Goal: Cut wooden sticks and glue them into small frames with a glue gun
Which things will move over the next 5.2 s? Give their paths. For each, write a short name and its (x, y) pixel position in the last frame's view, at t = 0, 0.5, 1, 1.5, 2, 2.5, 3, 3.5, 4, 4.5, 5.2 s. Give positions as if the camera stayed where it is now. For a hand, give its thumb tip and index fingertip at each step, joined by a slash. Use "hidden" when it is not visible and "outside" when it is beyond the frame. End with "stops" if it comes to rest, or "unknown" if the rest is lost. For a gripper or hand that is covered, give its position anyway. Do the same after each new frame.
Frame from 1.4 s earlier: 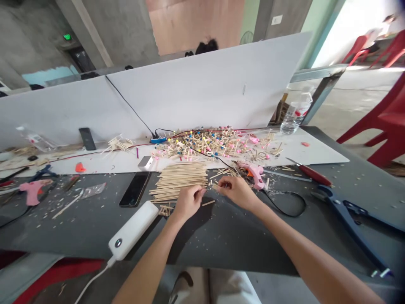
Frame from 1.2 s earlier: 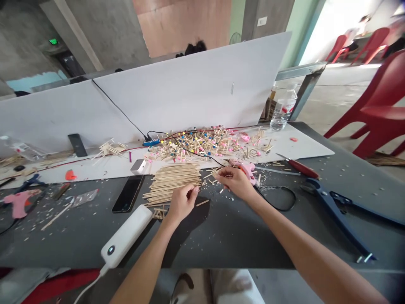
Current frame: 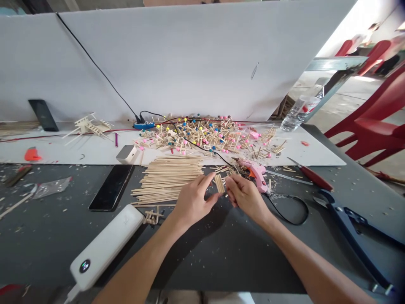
pink hot glue gun: (256, 172) (256, 172) (256, 171) (260, 165) (257, 160) (257, 169) stops
small panel of short wooden sticks: (220, 184) (219, 185) (216, 181) (217, 182) (211, 176) (216, 180) (219, 182) (220, 183) (220, 183) (221, 184) (222, 186)
left hand: (219, 193)/(216, 174) (219, 193)/(216, 177) (219, 191)/(212, 176) (220, 191)/(214, 176) (216, 183)/(209, 172) (219, 191)/(216, 176) (222, 194)/(220, 179) (223, 194)/(220, 179) (224, 195)/(220, 179) (226, 197)/(222, 181) (227, 198)/(223, 182)
right hand: (225, 178)/(231, 191) (223, 180)/(221, 185) (256, 176)/(262, 167) (259, 163)/(264, 161) (249, 167)/(256, 172) (247, 182)/(261, 184) (247, 185)/(257, 185) (246, 184)/(255, 184) (247, 182)/(254, 184) (249, 182)/(259, 184) (248, 180)/(259, 184)

